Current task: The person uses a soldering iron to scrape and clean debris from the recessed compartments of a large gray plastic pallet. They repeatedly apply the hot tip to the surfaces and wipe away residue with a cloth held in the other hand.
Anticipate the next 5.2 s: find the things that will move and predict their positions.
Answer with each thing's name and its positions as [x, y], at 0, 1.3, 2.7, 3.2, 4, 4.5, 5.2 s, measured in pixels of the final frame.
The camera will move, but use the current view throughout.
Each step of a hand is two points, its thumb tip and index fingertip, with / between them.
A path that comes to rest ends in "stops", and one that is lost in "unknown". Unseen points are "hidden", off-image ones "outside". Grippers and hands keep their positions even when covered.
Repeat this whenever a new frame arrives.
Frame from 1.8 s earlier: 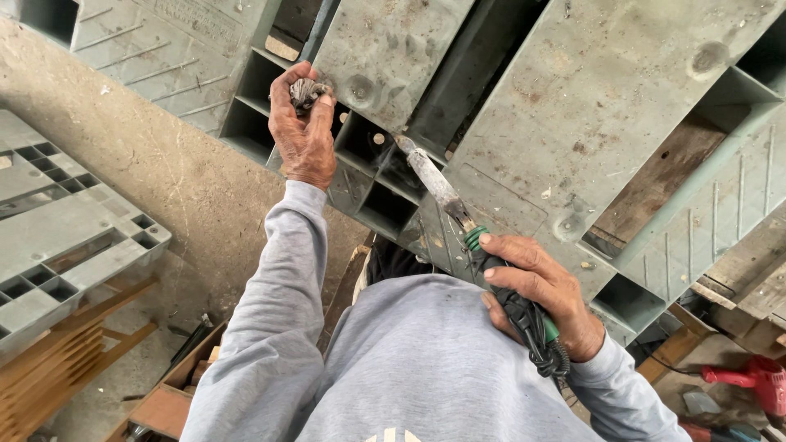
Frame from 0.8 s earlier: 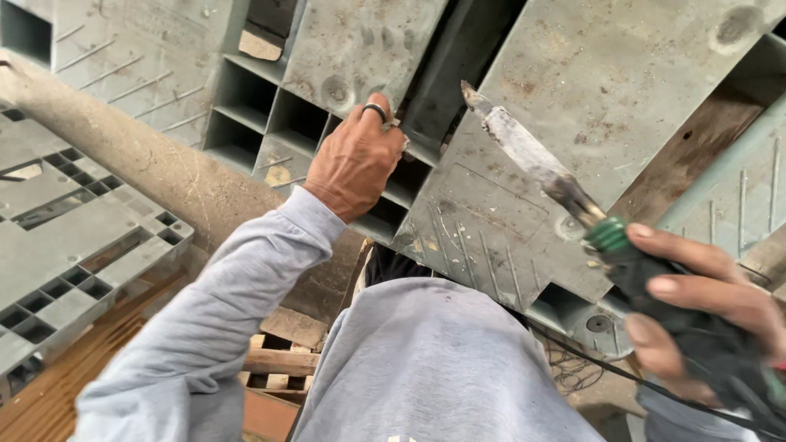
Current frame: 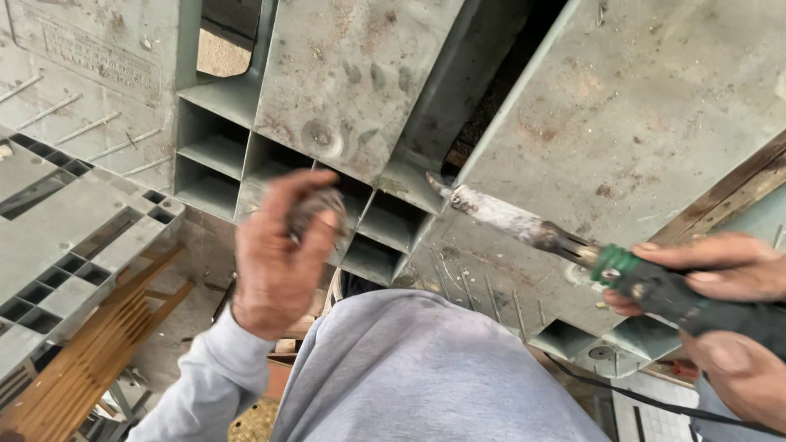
soldering iron with green and black handle: [608, 264] [509, 211] [500, 200] [498, 199] [465, 170] [434, 135] [443, 317]
small crumpled gray cloth: [316, 211] [413, 251] [407, 244] [408, 248] [343, 19] [330, 9] outside
left hand: [332, 215]/[335, 192] [400, 242]/[424, 207] [398, 234]/[418, 192] [397, 243]/[421, 203] [352, 26]/outside [344, 11]/outside outside
right hand: [693, 316]/[685, 268] [573, 240]/[573, 203] [559, 220]/[567, 195] [551, 214]/[557, 194] [520, 157]/[546, 133] [473, 82]/[492, 84] [468, 386]/[489, 364]

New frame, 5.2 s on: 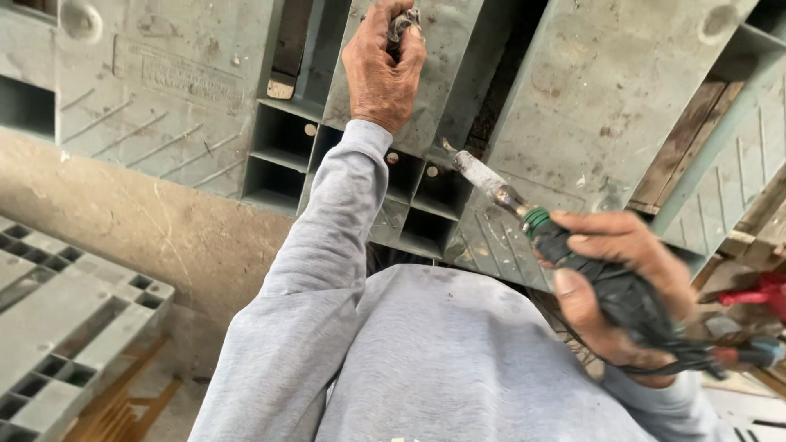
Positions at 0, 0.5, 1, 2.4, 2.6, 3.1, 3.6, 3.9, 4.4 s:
soldering iron with green and black handle: [536, 221] [478, 285] [470, 294] [601, 335] [586, 340] [576, 336] [565, 321] [554, 307] [562, 264]
small crumpled gray cloth: [403, 25] [416, 13] [407, 6] [464, 210] [498, 171] hidden hidden hidden hidden
left hand: [414, 24]/outside [429, 15]/[429, 5] [419, 9]/outside [477, 191]/[471, 184] [502, 159]/[495, 157] [496, 319]/[500, 325] [582, 374]/[595, 369] [592, 388]/[601, 367] [585, 337]/[565, 285]
right hand: [570, 272]/[583, 247] [470, 338]/[497, 323] [458, 352]/[481, 337] [611, 412]/[646, 381] [591, 427]/[619, 378] [567, 407]/[620, 388] [547, 366]/[611, 354] [548, 355]/[601, 342] [597, 309]/[552, 262]

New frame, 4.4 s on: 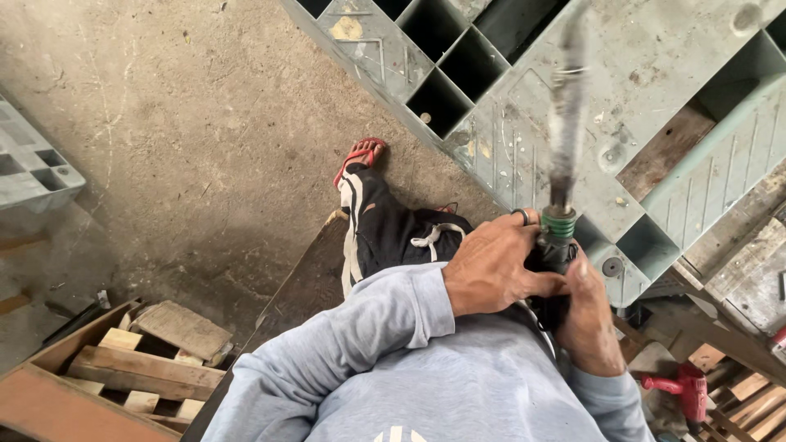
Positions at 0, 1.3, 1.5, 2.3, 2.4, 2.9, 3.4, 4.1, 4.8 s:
soldering iron with green and black handle: [559, 221] [704, 294] [720, 298] [617, 118] [619, 117] [619, 124] [619, 132] [589, 131] [414, 158]
small crumpled gray cloth: hidden [588, 245] [587, 197] outside outside [403, 32] [404, 34] [402, 41] outside
left hand: [567, 287]/[555, 245] [590, 254]/[590, 239] [580, 197]/[600, 182] outside outside [414, 21]/[399, 17] [414, 29]/[398, 35] [414, 31]/[401, 36] outside
right hand: [586, 261]/[543, 231] [660, 291]/[667, 292] [668, 293]/[667, 294] [570, 134]/[578, 138] [569, 132]/[577, 136] [567, 136]/[573, 140] [568, 143]/[577, 144] [544, 152]/[554, 150] [405, 192]/[420, 183]

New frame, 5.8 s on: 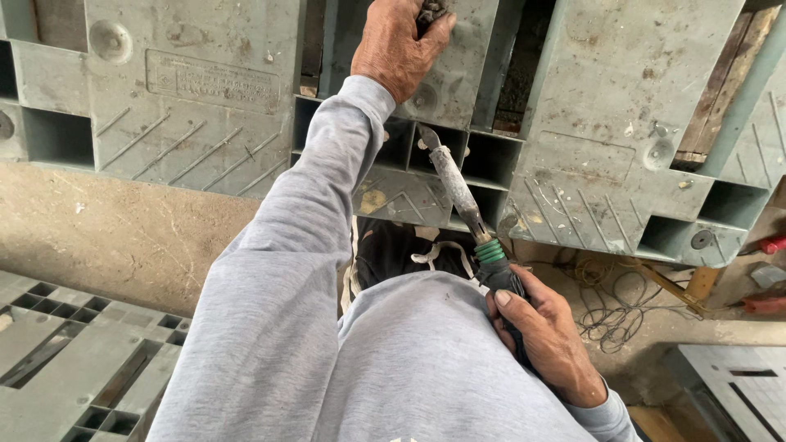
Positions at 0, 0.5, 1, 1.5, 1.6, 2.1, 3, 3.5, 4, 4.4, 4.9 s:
soldering iron with green and black handle: [489, 250] [490, 254] [487, 250] [495, 246] [503, 249] [515, 233] [529, 221] [545, 236] [501, 233] [535, 241] [515, 239]
small crumpled gray cloth: [430, 11] [431, 15] [432, 15] [428, 15] [424, 13] [427, 12] [389, 135] [382, 133] [375, 130] stops
left hand: [451, 21]/[436, 17] [453, 22]/[434, 26] [455, 22]/[436, 29] [449, 20]/[432, 24] [446, 18]/[429, 23] [450, 18]/[432, 25] [396, 137]/[386, 118] [391, 135]/[381, 114] [387, 134]/[377, 112] stops
right hand: [499, 292]/[488, 273] [502, 295]/[491, 293] [497, 291]/[486, 279] [515, 286]/[500, 272] [523, 284]/[507, 267] [537, 269]/[519, 247] [551, 258]/[537, 239] [566, 294]/[573, 239] [513, 300]/[529, 245] [555, 298]/[562, 243] [550, 278]/[537, 244]

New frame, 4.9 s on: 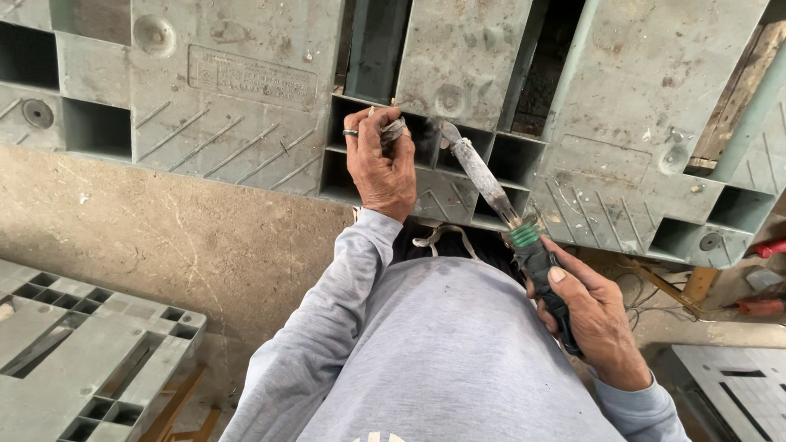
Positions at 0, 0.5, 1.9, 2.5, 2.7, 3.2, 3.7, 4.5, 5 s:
soldering iron with green and black handle: [523, 235] [536, 223] [558, 220] [524, 226] [525, 225] [527, 224] [531, 224] [538, 227] [592, 232]
small crumpled gray cloth: [392, 130] [385, 131] [388, 127] [390, 127] [389, 129] [395, 133] [417, 123] [440, 114] [453, 120]
left hand: [405, 130]/[395, 111] [399, 129]/[387, 111] [400, 126]/[388, 107] [403, 126]/[393, 110] [403, 126]/[394, 112] [409, 133]/[400, 108] [416, 132]/[416, 97] [437, 123]/[440, 94] [446, 137]/[437, 126]
right hand: [557, 271]/[543, 240] [571, 286]/[545, 240] [587, 270]/[583, 222] [550, 264]/[540, 228] [550, 264]/[539, 228] [543, 267]/[542, 226] [547, 275]/[551, 227] [558, 287]/[558, 240] [590, 289]/[625, 240]

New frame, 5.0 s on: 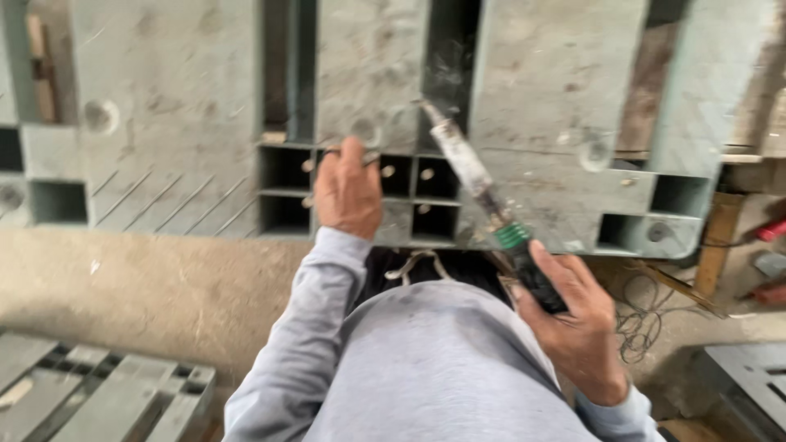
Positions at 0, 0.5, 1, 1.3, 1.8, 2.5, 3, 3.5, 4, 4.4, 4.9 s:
soldering iron with green and black handle: [510, 235] [674, 210] [766, 181] [759, 159] [716, 147] [693, 160] [678, 145] [627, 117] [581, 142] [543, 154] [568, 171]
large gray plastic pallet: [375, 110] [375, 110] [375, 110] [404, 83] [468, 41] [483, 47] [560, 13] [471, 45] [417, 40] [438, 29] [453, 98]
left hand: [374, 164]/[361, 155] [381, 154]/[374, 147] [651, 198]/[639, 191] [667, 205]/[648, 195] [644, 242]/[633, 230] outside [539, 3]/outside [362, 210]/[372, 206] [341, 212]/[344, 204] [311, 206]/[323, 197] [273, 123]/[277, 123]
right hand: [520, 291]/[537, 239] [640, 255]/[636, 223] [727, 205]/[727, 199] [728, 192]/[731, 182] [695, 179]/[691, 173] [679, 188]/[675, 181] [662, 171]/[659, 160] [612, 150]/[608, 138] [567, 179]/[567, 169] [538, 187]/[538, 170] [563, 204]/[563, 188]

